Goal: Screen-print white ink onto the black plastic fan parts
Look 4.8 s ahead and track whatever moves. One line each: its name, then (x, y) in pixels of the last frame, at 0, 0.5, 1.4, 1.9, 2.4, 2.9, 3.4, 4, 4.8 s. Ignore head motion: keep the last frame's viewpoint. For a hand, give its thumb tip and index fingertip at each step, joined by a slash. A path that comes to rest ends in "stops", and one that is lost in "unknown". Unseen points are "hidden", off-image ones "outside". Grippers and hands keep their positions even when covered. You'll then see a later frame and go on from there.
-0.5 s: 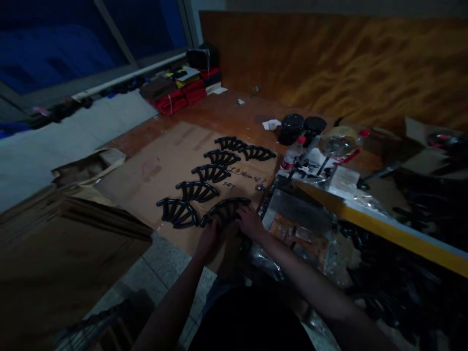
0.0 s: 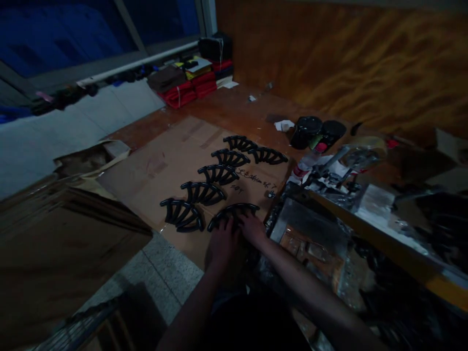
aluminium screen-printing frame: (395, 244) (395, 244) (395, 244) (395, 244) (395, 244) (395, 244) (350, 280) (313, 263) (358, 286)
small ink squeegee: (374, 203) (374, 203) (374, 203) (374, 203) (374, 203) (374, 203) (374, 203) (318, 273) (345, 191)
fanned bunch of black plastic parts: (233, 214) (233, 202) (262, 169) (264, 173) stops
left hand: (235, 231)/(230, 219) (235, 219)/(232, 210) (256, 182)/(255, 174) unknown
right hand: (240, 224)/(238, 217) (238, 212)/(237, 209) (263, 184)/(264, 175) outside (413, 328)/(411, 327) (346, 287)/(335, 266) unknown

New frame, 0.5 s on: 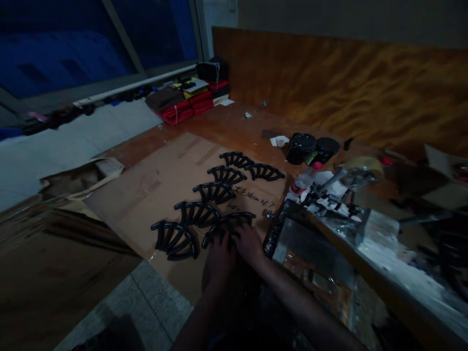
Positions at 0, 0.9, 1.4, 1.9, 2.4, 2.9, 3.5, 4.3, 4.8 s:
aluminium screen-printing frame: (395, 265) (395, 265) (395, 265) (395, 265) (395, 265) (358, 318) (318, 293) (371, 330) (378, 262)
small ink squeegee: (380, 232) (380, 232) (380, 232) (380, 232) (380, 232) (380, 232) (325, 312) (345, 212) (345, 212)
fanned bunch of black plastic parts: (230, 225) (258, 187) (261, 190) stops
black plastic T-shaped part: hidden hidden hidden hidden (339, 302) hidden hidden hidden (297, 287)
left hand: (232, 243)/(229, 232) (254, 201)/(252, 191) unknown
right hand: (235, 235)/(234, 232) (260, 202)/(261, 193) outside outside (358, 326)/(343, 299) unknown

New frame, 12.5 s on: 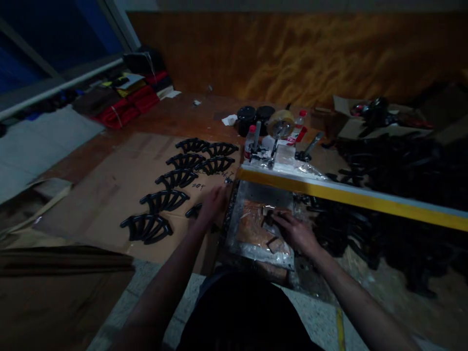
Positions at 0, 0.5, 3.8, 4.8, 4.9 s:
aluminium screen-printing frame: (311, 185) (283, 223) (283, 224) (275, 222) (274, 222)
small ink squeegee: (284, 157) (284, 157) (284, 157) (267, 224) (267, 203)
black plastic T-shaped part: (271, 217) hidden (187, 220) stops
left hand: (224, 188)/(228, 193) (240, 204)/(244, 203) (240, 208)/(244, 206) (245, 220)/(240, 211) (245, 219)/(240, 209)

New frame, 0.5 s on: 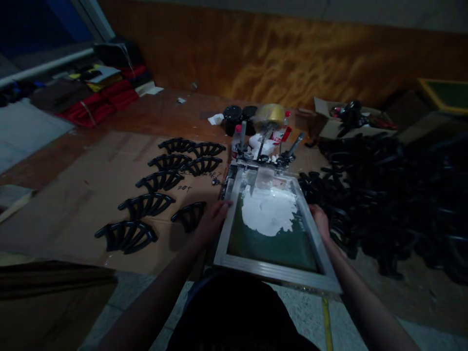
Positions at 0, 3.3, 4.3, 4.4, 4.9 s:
aluminium screen-printing frame: (271, 222) (270, 223) (263, 221) (262, 221) (299, 182)
small ink squeegee: (264, 181) (264, 181) (255, 224) (254, 203) (269, 157)
left hand: (227, 205)/(231, 204) (228, 209)/(232, 207) (233, 221)/(229, 212) (233, 220)/(228, 210) (228, 162)/(237, 161)

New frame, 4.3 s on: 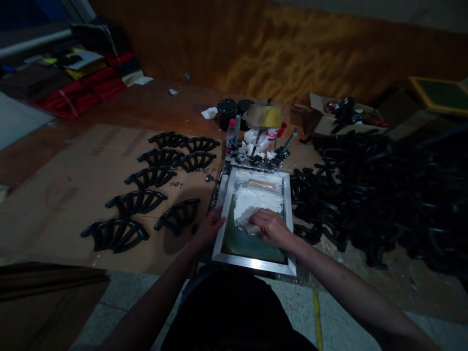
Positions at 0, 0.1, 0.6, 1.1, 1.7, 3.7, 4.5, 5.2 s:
aluminium screen-printing frame: (257, 217) (256, 218) (293, 179) (273, 173) (273, 173) (273, 173) (285, 176) (256, 217)
small ink squeegee: (249, 220) (248, 199) (264, 153) (264, 153) (264, 153) (264, 153) (264, 153) (252, 191)
black plastic T-shaped part: hidden hidden (252, 215) (206, 227) (161, 233) hidden hidden hidden
fanned bunch of black plastic parts: (179, 215) (179, 215) (179, 215) (179, 215) (170, 217) (189, 186) stops
black plastic T-shaped part: hidden hidden hidden hidden hidden (305, 217) (249, 216) hidden
left hand: (227, 218)/(223, 208) (227, 217)/(222, 207) (221, 158)/(230, 157) (197, 220)/(207, 226) (169, 233)/(170, 236) (217, 208)/(219, 208) (221, 156)/(225, 159) (224, 218)/(223, 208)
right hand: (253, 227)/(246, 223) (251, 207)/(245, 196) (275, 204)/(277, 206) (202, 230)/(203, 229) (188, 221)/(185, 218) (311, 220)/(306, 214) (251, 222)/(243, 217) (258, 199)/(255, 192)

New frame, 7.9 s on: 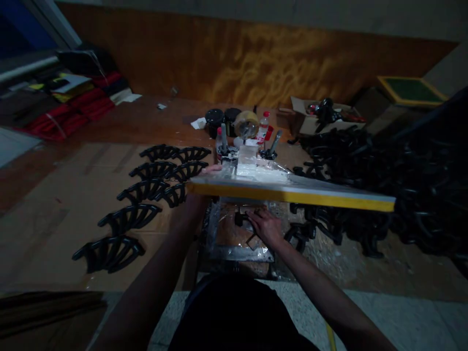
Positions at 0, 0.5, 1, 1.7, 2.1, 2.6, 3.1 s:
aluminium screen-printing frame: (272, 187) (261, 216) (260, 217) (252, 219) (253, 219) (279, 177) (260, 180)
small ink squeegee: (247, 161) (247, 161) (247, 161) (242, 225) (238, 214) (249, 157) (249, 157)
black plastic T-shaped part: hidden hidden hidden hidden hidden (280, 195) (250, 223)
left hand: (210, 174)/(223, 177) (213, 202)/(222, 203) (213, 205)/(221, 206) (220, 222)/(218, 210) (220, 222)/(218, 210) (203, 170)/(216, 170) unknown

